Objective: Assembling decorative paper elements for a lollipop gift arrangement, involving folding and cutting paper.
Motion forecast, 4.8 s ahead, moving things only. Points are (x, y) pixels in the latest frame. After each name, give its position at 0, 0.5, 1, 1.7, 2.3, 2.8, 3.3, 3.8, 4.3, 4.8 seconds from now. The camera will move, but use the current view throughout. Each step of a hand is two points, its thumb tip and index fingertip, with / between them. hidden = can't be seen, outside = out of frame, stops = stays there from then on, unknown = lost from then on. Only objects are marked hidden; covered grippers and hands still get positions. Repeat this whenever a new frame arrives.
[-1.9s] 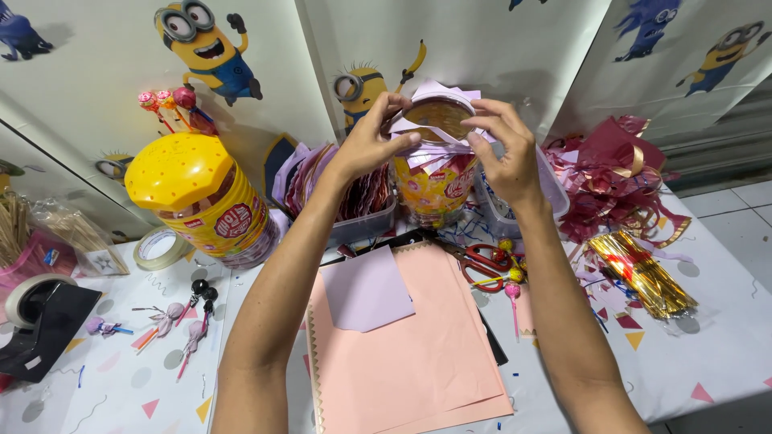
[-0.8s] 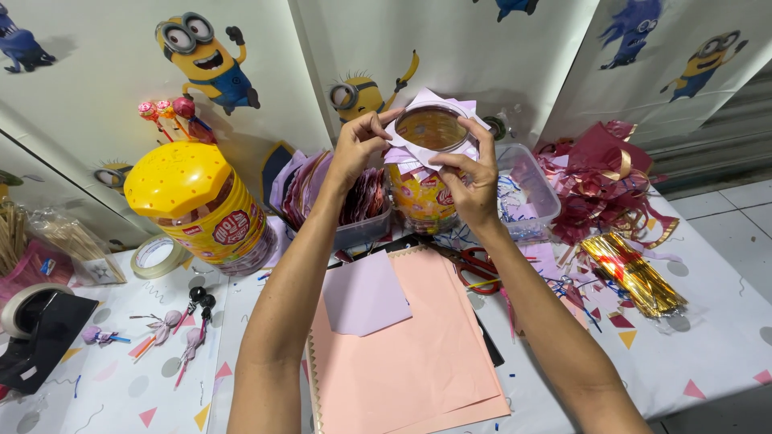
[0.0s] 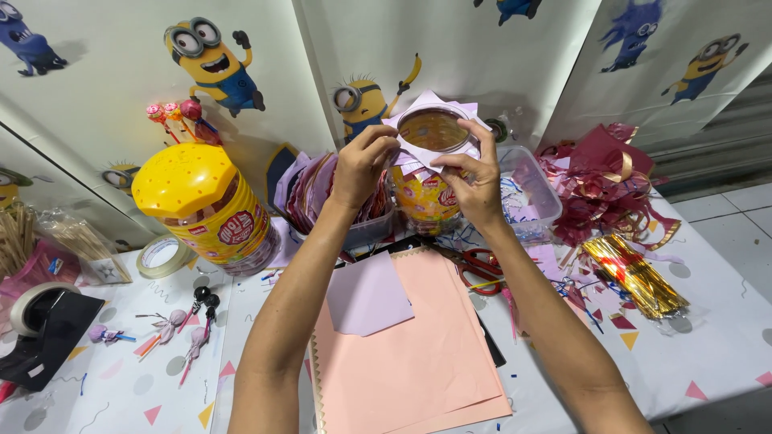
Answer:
lilac folding paper sheet: (368, 294) (368, 294) (368, 294) (368, 294) (368, 294) (368, 294) (373, 289) (376, 272) (378, 263) (381, 271)
left hand: (391, 142)/(400, 147) (372, 133)/(386, 112) (404, 94)/(428, 89) (390, 135)/(395, 117) (401, 142)/(397, 117) (370, 166)/(369, 135) (362, 280)/(351, 250) (360, 257)/(358, 257) (356, 258)/(354, 265) (339, 267)/(349, 265)
right hand: (442, 164)/(434, 162) (474, 140)/(477, 111) (489, 132)/(482, 103) (494, 125)/(472, 114) (476, 134)/(469, 117) (514, 120)/(493, 112) (415, 246)/(402, 248) (394, 267)/(399, 266) (410, 244)/(410, 249) (422, 252)/(417, 245)

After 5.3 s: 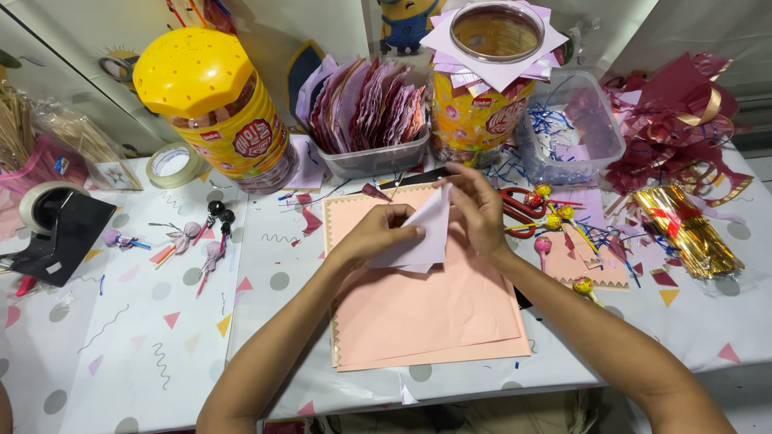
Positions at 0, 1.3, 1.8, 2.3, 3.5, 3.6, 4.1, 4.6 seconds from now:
lilac folding paper sheet: (421, 235) (423, 215) (431, 218) (434, 217) (424, 214) (420, 213) (420, 208) (413, 221)
left hand: (421, 233)/(422, 227) (386, 180)/(386, 179) (388, 185)/(391, 190) (390, 187)/(388, 185) (411, 204)/(405, 203) (407, 200)/(403, 197) (410, 206)/(410, 206) (394, 186)/(396, 191)
right hand: (451, 191)/(446, 166) (433, 208)/(442, 218) (440, 200)/(449, 215) (444, 193)/(450, 214) (433, 194)/(438, 208) (431, 201)/(435, 208) (433, 200)/(435, 205) (424, 216)/(426, 219)

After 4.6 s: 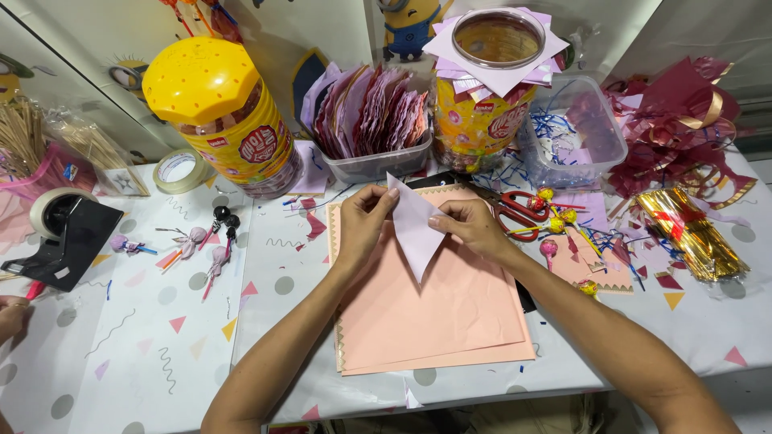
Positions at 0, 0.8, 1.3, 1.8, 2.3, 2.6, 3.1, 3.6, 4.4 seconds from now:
lilac folding paper sheet: (416, 225) (424, 230) (426, 224) (430, 216) (428, 208) (429, 208) (427, 203) (443, 223) (434, 223)
left hand: (397, 191)/(399, 195) (404, 223)/(418, 218) (418, 221)/(416, 209) (419, 220)/(409, 194) (415, 218)/(407, 201) (417, 218)/(407, 200) (413, 213)/(407, 193) (430, 227)/(435, 208) (406, 205)/(410, 192)
right hand: (427, 221)/(429, 223) (443, 210)/(440, 202) (451, 209)/(443, 199) (459, 202)/(450, 192) (457, 204)/(449, 197) (457, 202)/(448, 199) (462, 201)/(450, 193) (444, 206)/(441, 204) (443, 206)/(441, 207)

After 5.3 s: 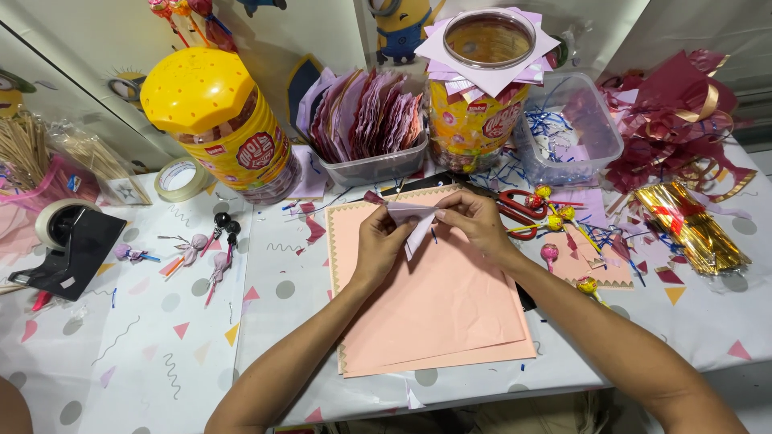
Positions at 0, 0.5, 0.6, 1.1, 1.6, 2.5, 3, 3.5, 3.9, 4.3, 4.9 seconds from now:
lilac folding paper sheet: (416, 224) (417, 232) (417, 235) (420, 241) (421, 241) (413, 233) (418, 227) (418, 223) (418, 226) (417, 235) (410, 240)
left hand: (421, 220)/(413, 209) (422, 227)/(423, 216) (423, 230)/(425, 219) (423, 232)/(431, 223) (420, 233)/(428, 227) (428, 240)/(427, 227) (427, 237)/(428, 221) (425, 225)/(422, 222) (428, 224)/(425, 214) (417, 221)/(418, 224) (415, 219)/(418, 223)
right hand: (438, 212)/(437, 206) (439, 215)/(436, 206) (441, 215)/(438, 207) (446, 214)/(439, 209) (448, 213)/(440, 209) (444, 218)/(433, 216) (431, 223)/(429, 212) (424, 224)/(425, 218) (428, 225)/(427, 217) (427, 227)/(423, 220) (423, 231)/(418, 227)

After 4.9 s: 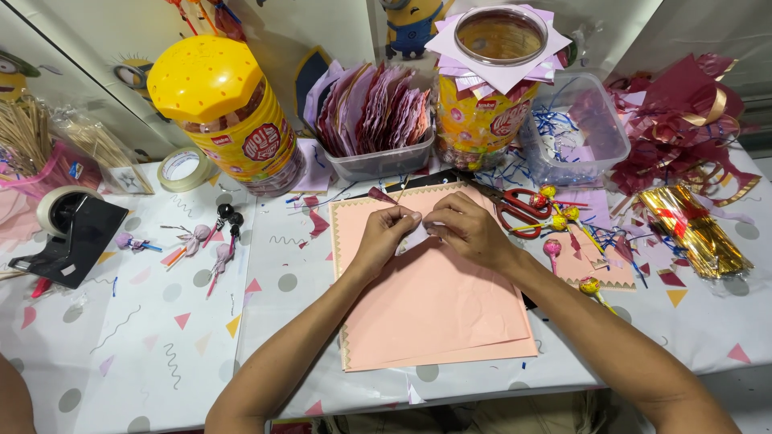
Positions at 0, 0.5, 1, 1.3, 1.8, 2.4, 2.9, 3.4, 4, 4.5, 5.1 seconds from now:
lilac folding paper sheet: (415, 236) (416, 236) (419, 239) (427, 233) (426, 224) (427, 217) (432, 218) (435, 220) (435, 219) (437, 218) (428, 221)
left hand: (420, 215)/(423, 220) (423, 217)/(424, 222) (426, 224)/(427, 226) (424, 219)/(424, 222) (419, 213)/(420, 218) (425, 223)/(425, 211) (421, 229)/(429, 214) (420, 236)/(437, 225) (422, 236)/(439, 225) (421, 234)/(438, 227) (413, 224)/(426, 209)
right hand: (429, 227)/(423, 223) (428, 228)/(425, 228) (428, 227)/(427, 228) (455, 195)/(456, 210) (444, 208)/(442, 200) (438, 214)/(439, 202) (446, 211)/(445, 199) (452, 208)/(448, 202) (452, 205)/(445, 201) (439, 218)/(434, 212) (437, 214)/(434, 215)

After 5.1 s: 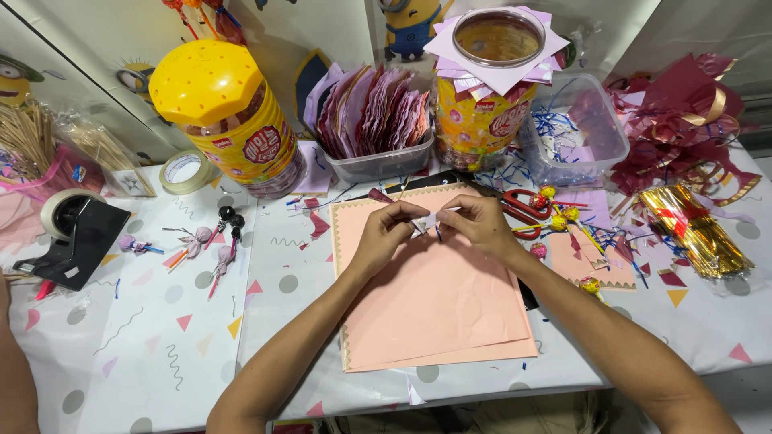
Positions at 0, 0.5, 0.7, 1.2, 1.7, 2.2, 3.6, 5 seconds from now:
lilac folding paper sheet: (428, 222) (432, 223) (434, 224) (433, 226) (431, 225) (432, 223) (439, 226) (448, 227)
left hand: (413, 225)/(426, 210) (438, 226)/(437, 223) (434, 227)/(434, 225) (437, 228)/(437, 227) (434, 226)/(435, 225) (432, 223)/(432, 221) (439, 235)/(438, 234) (394, 196)/(395, 191)
right hand: (437, 214)/(434, 216) (434, 219)/(434, 222) (439, 217)/(440, 212) (444, 213)/(442, 211) (452, 209)/(448, 204) (454, 204)/(444, 208) (458, 192)/(446, 218) (439, 210)/(440, 213)

